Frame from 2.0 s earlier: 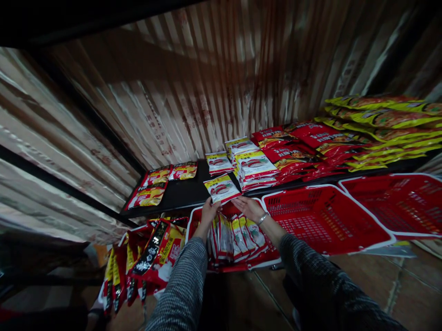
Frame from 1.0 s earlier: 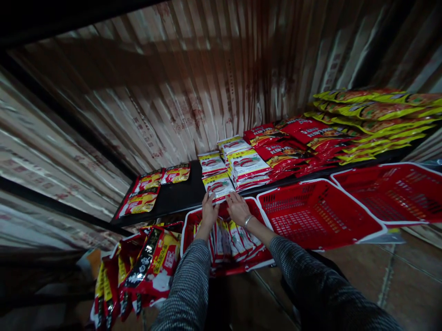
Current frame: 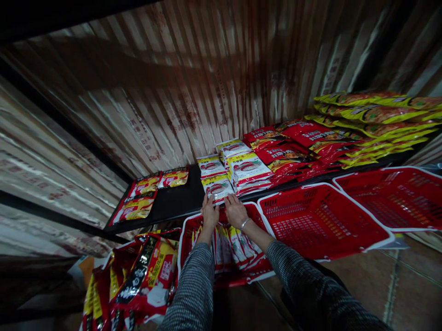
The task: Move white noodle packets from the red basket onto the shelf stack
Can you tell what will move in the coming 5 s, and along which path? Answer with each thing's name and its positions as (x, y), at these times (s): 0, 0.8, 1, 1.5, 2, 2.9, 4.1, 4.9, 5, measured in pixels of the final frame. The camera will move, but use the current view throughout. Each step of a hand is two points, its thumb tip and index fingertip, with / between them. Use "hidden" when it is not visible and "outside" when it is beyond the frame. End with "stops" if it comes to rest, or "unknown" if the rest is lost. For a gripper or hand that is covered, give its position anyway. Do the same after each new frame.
left hand: (216, 206)/(214, 195) (216, 206)/(213, 194) (217, 206)/(214, 193) (207, 227)/(209, 216) (216, 231)/(215, 211) (214, 213)/(218, 199) (213, 211)/(218, 197) (208, 227)/(212, 223) (211, 232)/(213, 228)
right hand: (227, 210)/(224, 198) (228, 213)/(223, 199) (229, 214)/(224, 201) (237, 258)/(235, 255) (220, 210)/(217, 195) (210, 177)/(205, 168) (208, 173)/(203, 164) (231, 250)/(224, 236) (228, 249)/(222, 237)

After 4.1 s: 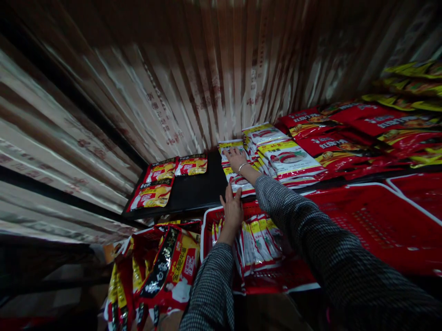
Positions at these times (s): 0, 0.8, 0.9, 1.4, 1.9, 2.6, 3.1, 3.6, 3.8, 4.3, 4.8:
white noodle packet with yellow top: hidden (246, 244) (247, 242) (256, 245) (266, 238) (275, 244) (275, 246) (275, 244) (275, 246) (283, 252) (293, 271)
left hand: (236, 204)/(242, 188) (233, 222)/(236, 218) (237, 227)/(237, 223) (250, 243)/(252, 232) (248, 234)/(241, 219) (262, 223)/(257, 221) (256, 218)/(252, 221) (259, 224)/(253, 222) (263, 227)/(257, 224) (277, 238)/(266, 227) (291, 252)/(279, 240)
right hand: (230, 161)/(224, 151) (257, 248)/(248, 232) (254, 247)/(246, 233) (255, 240)/(246, 230) (286, 204)/(280, 203) (284, 209)/(284, 210) (283, 210)/(281, 212) (283, 216)/(277, 214) (282, 216)/(279, 216) (285, 216)/(284, 215) (272, 230)/(273, 233)

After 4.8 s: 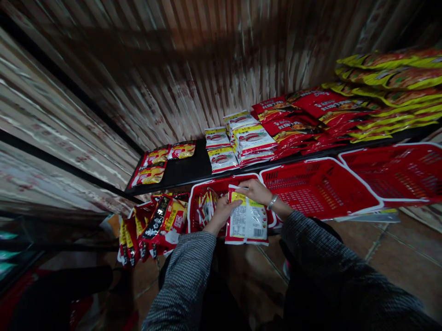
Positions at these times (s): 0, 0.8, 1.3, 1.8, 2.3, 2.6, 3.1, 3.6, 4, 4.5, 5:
white noodle packet with yellow top: (247, 216) (248, 216) (238, 206) (231, 201) (228, 203) (227, 204) (236, 205) (237, 205) (237, 203) (233, 203) (231, 197)
left hand: (244, 202)/(241, 199) (248, 211)/(245, 204) (236, 203)/(234, 197) (230, 199)/(226, 193) (215, 188)/(216, 189) (213, 187)/(214, 190) (225, 189)/(223, 191) (230, 191)/(227, 191) (229, 191)/(227, 192) (221, 188)/(220, 190) (219, 188)/(218, 186)
right hand: (235, 191)/(238, 195) (235, 187)/(238, 191) (245, 182)/(247, 183) (239, 182)/(237, 183) (235, 195)/(231, 192) (234, 190)/(232, 189) (239, 182)/(241, 187) (239, 182)/(239, 187) (244, 179)/(245, 183) (239, 189)/(236, 190) (237, 195)/(233, 192)

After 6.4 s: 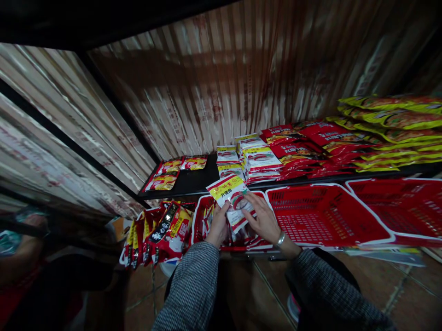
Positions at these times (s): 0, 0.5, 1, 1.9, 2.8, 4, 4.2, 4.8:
white noodle packet with yellow top: (233, 203) (248, 212) (249, 210) (262, 208) (269, 226) (250, 215) (254, 216) (253, 218)
left hand: (231, 201)/(230, 199) (240, 210)/(238, 206) (244, 208)/(239, 203) (256, 223)/(252, 213) (262, 243)/(259, 231) (250, 226)/(246, 218) (253, 227)/(249, 220) (240, 213)/(242, 211)
right hand: (244, 210)/(242, 195) (257, 198)/(253, 200) (262, 192)/(257, 193) (274, 183)/(270, 190) (264, 196)/(262, 190) (267, 195)/(261, 200) stops

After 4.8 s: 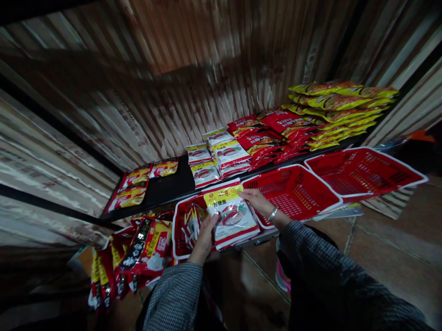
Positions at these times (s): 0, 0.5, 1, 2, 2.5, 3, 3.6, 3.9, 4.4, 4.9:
white noodle packet with yellow top: (231, 215) (224, 219) (215, 215) (211, 207) (215, 215) (216, 216) (220, 225) (223, 230) (237, 229) (238, 234)
left hand: (217, 214)/(220, 211) (213, 211)/(210, 208) (203, 207)/(201, 206) (205, 210)/(203, 207) (207, 211)/(205, 208) (205, 210)/(203, 207) (209, 211)/(207, 210) (218, 215)/(216, 214) (236, 227)/(232, 219) (236, 236)/(233, 228)
right hand: (238, 193)/(235, 197) (229, 194)/(227, 197) (221, 203)/(219, 203) (219, 206)/(216, 205) (220, 203)/(217, 201) (220, 205)/(217, 201) (221, 197)/(221, 200) (221, 199)/(221, 189) (221, 200)/(223, 203) (220, 207)/(224, 210)

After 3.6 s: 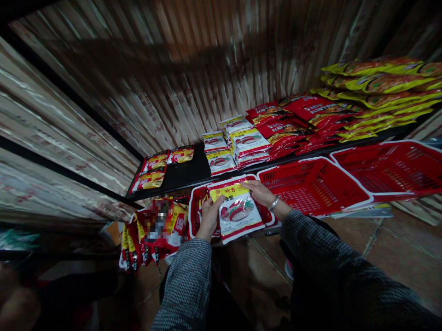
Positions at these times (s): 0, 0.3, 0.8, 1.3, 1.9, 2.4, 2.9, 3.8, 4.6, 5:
white noodle packet with yellow top: (235, 211) (238, 216) (253, 216) (252, 221) (230, 202) (232, 202) (224, 192) (229, 194) (241, 184) (239, 184)
left hand: (225, 197)/(223, 195) (234, 201)/(231, 200) (251, 214)/(247, 207) (251, 222)/(248, 215) (227, 203)/(222, 198) (223, 199)/(221, 196) (216, 194)/(214, 192) (225, 201)/(220, 194) (233, 198)/(231, 189) (227, 190)/(227, 184)
right hand: (237, 184)/(237, 187) (237, 186)/(238, 176) (237, 187)/(238, 190) (236, 194)/(239, 197) (237, 189)/(235, 187) (235, 189)/(233, 189) (234, 193)/(232, 193) (236, 187)/(232, 187) (248, 179)/(245, 178) (247, 180)/(245, 179)

